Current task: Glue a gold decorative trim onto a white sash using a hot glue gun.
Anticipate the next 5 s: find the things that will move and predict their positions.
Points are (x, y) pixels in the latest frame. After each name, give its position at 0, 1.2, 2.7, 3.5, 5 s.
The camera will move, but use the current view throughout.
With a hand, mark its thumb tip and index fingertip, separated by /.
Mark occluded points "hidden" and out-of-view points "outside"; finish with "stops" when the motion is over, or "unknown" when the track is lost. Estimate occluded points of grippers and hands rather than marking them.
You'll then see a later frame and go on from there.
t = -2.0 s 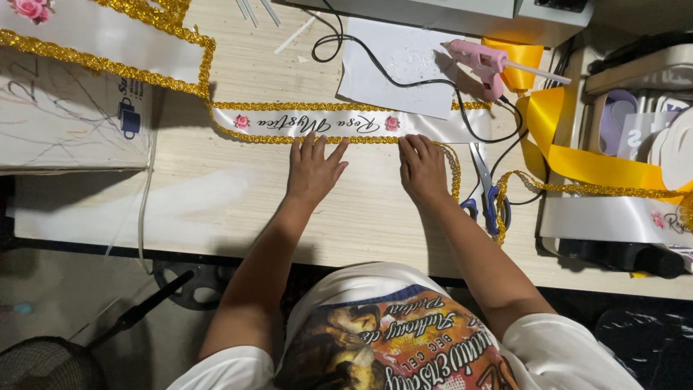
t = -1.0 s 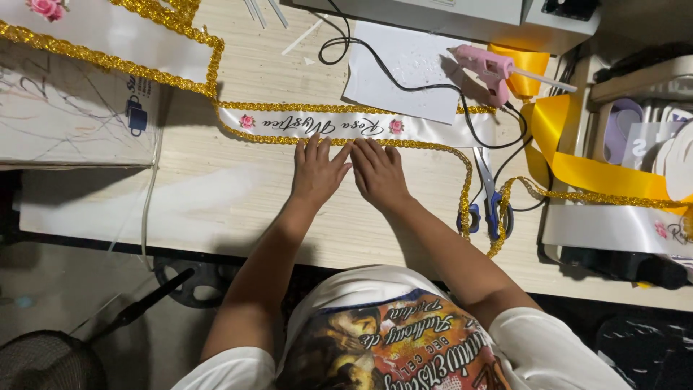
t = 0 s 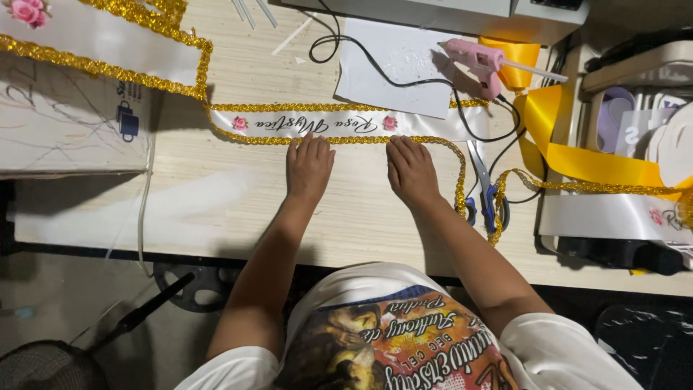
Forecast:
white Rosa Mystica sash: (341, 124) (341, 124) (344, 119) (277, 120) (282, 122)
gold glitter trim: (442, 142) (440, 141) (435, 136) (382, 138) (385, 137)
left hand: (333, 152)/(325, 141) (327, 150)/(321, 139) (243, 125)/(223, 121) (156, 114)/(157, 105) (336, 135)/(328, 130)
right hand: (390, 163)/(390, 142) (342, 168)/(335, 145) (437, 131)/(439, 130) (386, 140)/(390, 137) (400, 150)/(405, 141)

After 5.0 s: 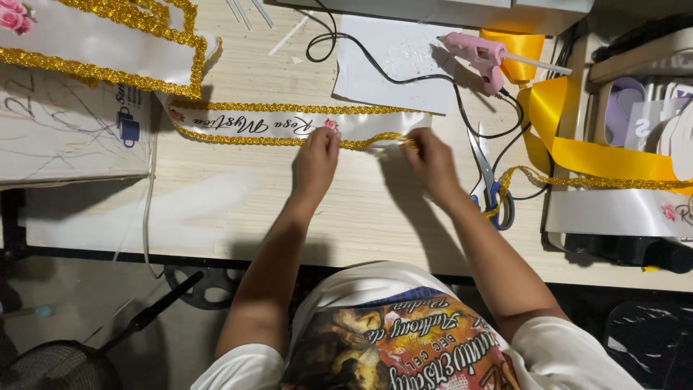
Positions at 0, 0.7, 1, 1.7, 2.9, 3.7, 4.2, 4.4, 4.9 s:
gold glitter trim: (390, 136) (371, 186) (381, 183) (385, 169) (377, 160) stops
pink hot glue gun: (481, 54) (481, 54) (481, 54) (476, 29) (367, 115) (363, 115) (378, 116) (390, 118) (416, 118)
left hand: (340, 135)/(332, 130) (325, 145)/(331, 142) (348, 144)/(338, 136) (334, 152)/(342, 148) (334, 137)/(329, 137) stops
right hand: (405, 149)/(410, 139) (413, 154)/(414, 154) (458, 150)/(467, 161) (475, 49)/(490, 42) (376, 128)/(383, 118) (372, 128)/(379, 116) (389, 129)/(392, 119) (401, 129)/(404, 120) (424, 130)/(427, 123)

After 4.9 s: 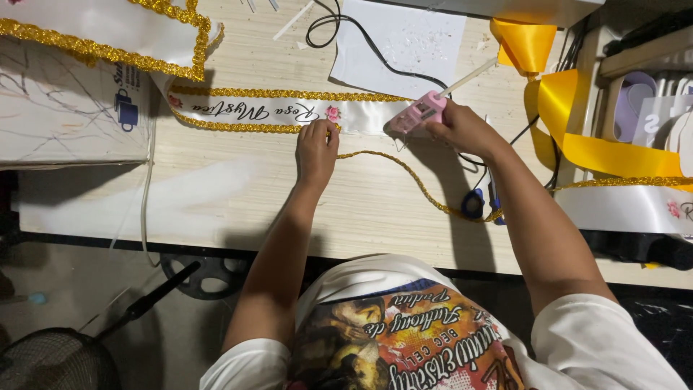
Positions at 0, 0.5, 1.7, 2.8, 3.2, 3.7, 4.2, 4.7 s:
gold glitter trim: (382, 155) (385, 155) (385, 155) (386, 158) (389, 149) (394, 156) stops
pink hot glue gun: (420, 112) (442, 112) (471, 110) (478, 41) stops
left hand: (336, 130)/(331, 130) (337, 131)/(332, 130) (336, 133)/(332, 130) (337, 134)/(332, 133) (346, 139)/(343, 129) (329, 133)/(334, 129) (336, 138)/(336, 124) (337, 144)/(341, 128)
right hand: (427, 124)/(430, 118) (448, 126)/(453, 116) (476, 124)/(485, 117) (467, 58)/(475, 49) (460, 118)/(462, 109) (346, 139)/(356, 136) (345, 138)/(354, 137) (354, 143)/(363, 133)

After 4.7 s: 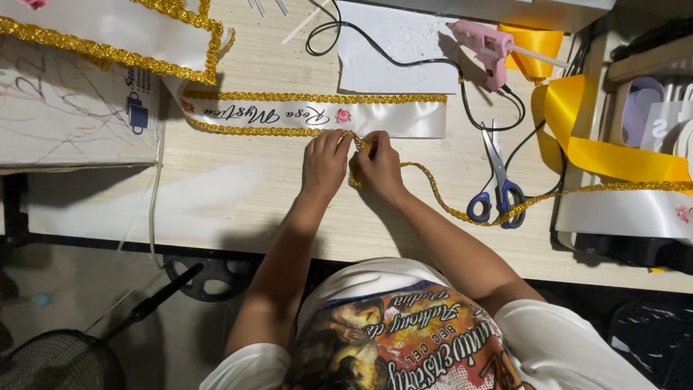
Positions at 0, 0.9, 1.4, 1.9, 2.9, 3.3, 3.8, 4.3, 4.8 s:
gold glitter trim: (403, 165) (405, 139) stops
left hand: (344, 150)/(349, 133) (345, 148)/(351, 133) (346, 147)/(350, 133) (346, 147)/(350, 132) (344, 147)/(350, 132) (360, 151)/(366, 129) (373, 163)/(368, 133) stops
right hand: (362, 148)/(370, 139) (436, 141)/(435, 150) (447, 130)/(448, 134) (443, 131)/(450, 134) (447, 130)/(462, 130) (446, 133)/(465, 134) (465, 127)/(478, 128) (397, 159)/(398, 146) (403, 155)/(405, 146)

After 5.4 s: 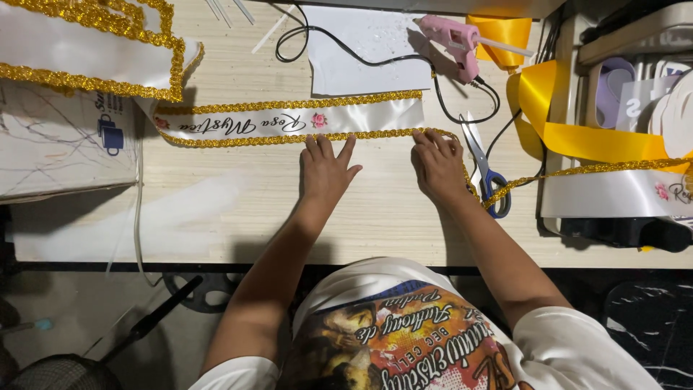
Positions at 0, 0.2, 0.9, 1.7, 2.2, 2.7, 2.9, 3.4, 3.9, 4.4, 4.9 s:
right hand: (420, 156)/(417, 146) (423, 154)/(423, 144) (422, 148)/(422, 139) (423, 144)/(425, 132) (368, 160)/(367, 144) (391, 159)/(391, 139) (392, 158)/(394, 136) (407, 157)/(411, 136) (413, 155)/(412, 135) (415, 152)/(418, 134) (414, 148)/(421, 128)

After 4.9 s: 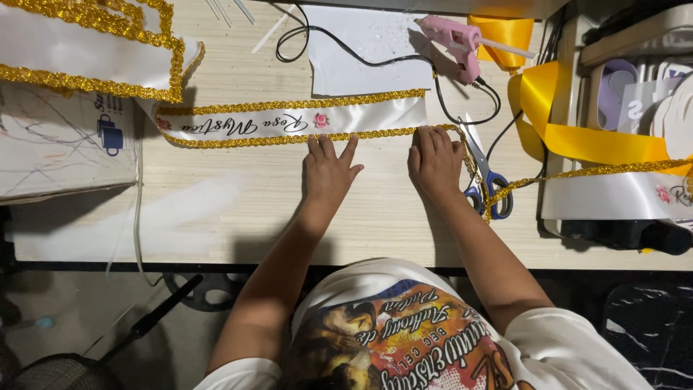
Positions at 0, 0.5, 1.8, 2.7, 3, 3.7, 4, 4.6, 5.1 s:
white Rosa Mystica sash: (278, 122) (278, 122) (278, 122) (278, 122) (278, 121) (291, 131) stops
gold glitter trim: (388, 132) (387, 132) (388, 135) (387, 134) (387, 133) (378, 117) (380, 116) (384, 114) (390, 105)
left hand: (360, 165)/(353, 134) (357, 163)/(352, 135) (355, 164)/(353, 137) (356, 163)/(352, 135) (350, 158)/(350, 131) (315, 131)/(322, 111) (309, 135)/(314, 126) (310, 136)/(311, 134) (290, 136)/(294, 123)
right hand: (416, 148)/(422, 127) (411, 148)/(416, 128) (355, 159)/(351, 144) (412, 156)/(409, 138) (403, 143)/(406, 134) (406, 118)/(409, 112) (414, 117)/(422, 110) (424, 109)/(428, 107) (436, 104)/(436, 104)

